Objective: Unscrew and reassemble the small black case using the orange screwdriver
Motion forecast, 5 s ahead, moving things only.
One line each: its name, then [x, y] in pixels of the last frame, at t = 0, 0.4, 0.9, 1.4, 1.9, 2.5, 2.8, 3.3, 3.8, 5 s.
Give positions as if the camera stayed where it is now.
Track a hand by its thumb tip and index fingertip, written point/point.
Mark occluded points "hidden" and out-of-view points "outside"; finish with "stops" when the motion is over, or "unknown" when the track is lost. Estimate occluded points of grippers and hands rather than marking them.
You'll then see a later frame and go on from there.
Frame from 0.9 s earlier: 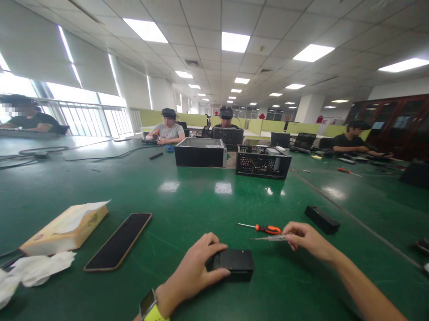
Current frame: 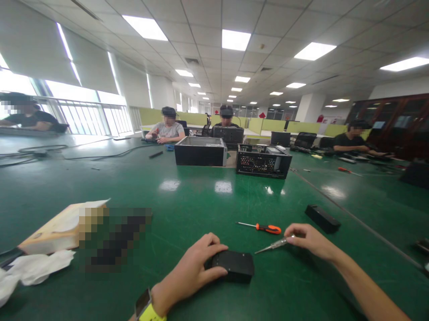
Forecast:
orange and black screwdriver: [263, 228] [264, 226] [263, 219] [270, 209] [269, 212] [275, 226] [273, 230] [257, 226] [251, 235] [251, 237]
left hand: [226, 272]/[231, 252] [226, 275]/[229, 252] [225, 271]/[233, 247] [226, 267]/[234, 247] [226, 269]/[234, 247] [226, 273]/[229, 251] [226, 275]/[229, 251] [227, 278]/[228, 252] [229, 281]/[226, 258] [230, 281]/[224, 258]
right hand: [287, 241]/[286, 242] [274, 233]/[274, 228] [271, 226]/[270, 223] [284, 211]/[279, 209] [285, 212]/[280, 210] [291, 214]/[284, 215] [288, 216]/[281, 218] [266, 207]/[263, 212] [257, 216]/[254, 223] [259, 221]/[255, 224]

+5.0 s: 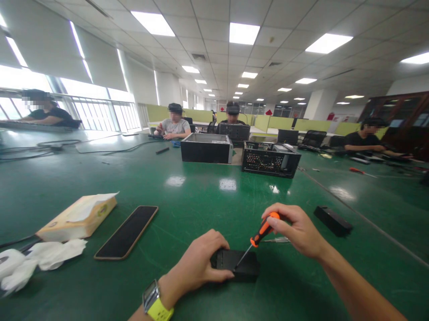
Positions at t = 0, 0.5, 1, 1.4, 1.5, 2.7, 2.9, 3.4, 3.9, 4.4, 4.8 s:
orange and black screwdriver: [259, 236] [259, 236] [258, 238] [259, 249] [261, 250] [263, 249] [265, 250] [264, 249] [264, 250] [266, 213] [271, 226]
right hand: [267, 220]/[262, 223] [268, 218]/[264, 222] [266, 223]/[261, 225] [268, 243]/[269, 240] [265, 243]/[282, 245] [272, 248]/[279, 244] [272, 245]/[291, 246] [275, 248]/[282, 244] [275, 248]/[286, 247] [281, 221]/[278, 216] [283, 231]/[282, 226]

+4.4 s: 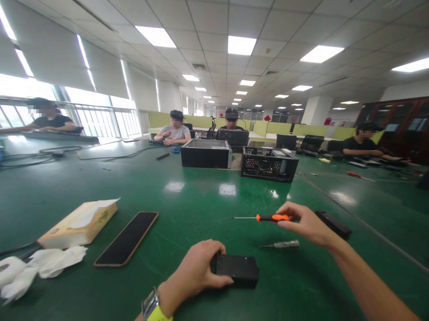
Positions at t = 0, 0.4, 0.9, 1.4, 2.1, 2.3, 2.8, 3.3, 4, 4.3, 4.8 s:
orange and black screwdriver: [265, 218] [270, 231] [266, 220] [266, 220] [260, 212] [263, 209] [270, 232] [270, 233] [270, 235] [267, 237] [267, 238]
right hand: [279, 225]/[277, 220] [282, 236]/[282, 231] [283, 246]/[284, 247] [283, 248]/[282, 244] [267, 216]/[263, 211] [272, 210]/[270, 211] [276, 219]/[276, 228] [277, 221]/[277, 230] [277, 227]/[276, 232] [277, 237]/[277, 234] [275, 235]/[289, 238]

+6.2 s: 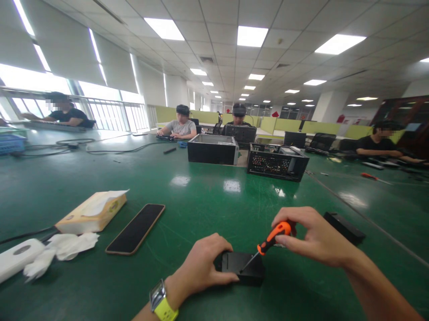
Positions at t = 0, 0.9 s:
orange and black screwdriver: [266, 245] [269, 254]
right hand: [278, 240]/[277, 237] [278, 250]/[289, 251]

